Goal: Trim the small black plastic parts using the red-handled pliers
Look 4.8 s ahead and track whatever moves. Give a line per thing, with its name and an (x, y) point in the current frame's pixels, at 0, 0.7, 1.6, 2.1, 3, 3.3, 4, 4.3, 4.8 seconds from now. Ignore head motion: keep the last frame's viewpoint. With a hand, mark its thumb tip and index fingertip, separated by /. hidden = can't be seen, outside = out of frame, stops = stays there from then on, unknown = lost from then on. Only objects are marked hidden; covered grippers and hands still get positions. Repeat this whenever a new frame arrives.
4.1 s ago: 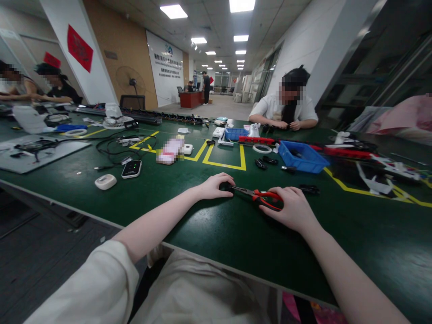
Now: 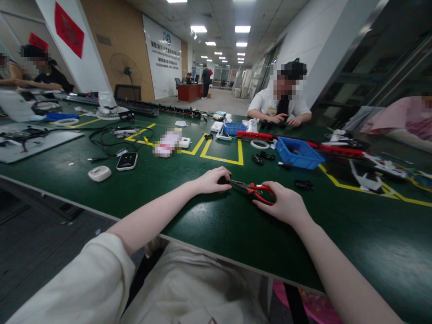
small black plastic part: (224, 181) (228, 179) (227, 180) (228, 180) (233, 183) (232, 182) stops
left hand: (230, 188)/(228, 182) (228, 187)/(229, 183) (228, 185)/(229, 183) (228, 185)/(229, 183) (230, 177)/(229, 181) (230, 180)/(231, 181) (231, 182)/(231, 183) (231, 182)/(231, 184) (231, 186)/(231, 185)

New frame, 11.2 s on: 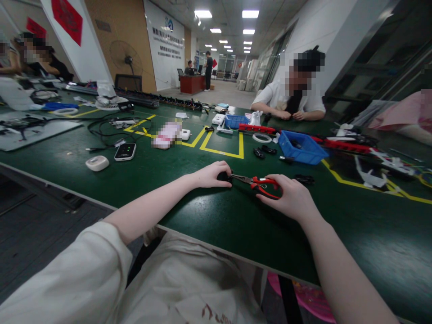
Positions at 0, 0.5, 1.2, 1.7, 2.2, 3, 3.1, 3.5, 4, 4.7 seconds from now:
left hand: (231, 187)/(230, 179) (229, 187)/(230, 180) (229, 184)/(235, 174) (229, 183)/(233, 176) (225, 182)/(234, 177) stops

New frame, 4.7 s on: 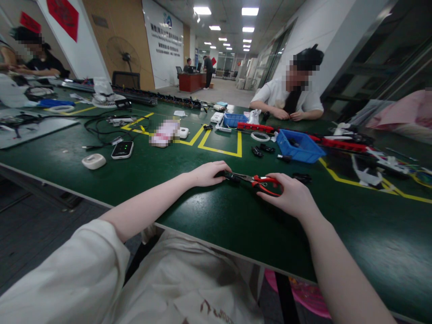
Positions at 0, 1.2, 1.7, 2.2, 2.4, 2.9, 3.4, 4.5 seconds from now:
left hand: (224, 178)/(232, 175) (221, 177)/(229, 175) (222, 176)/(228, 179) (225, 180)/(225, 181) stops

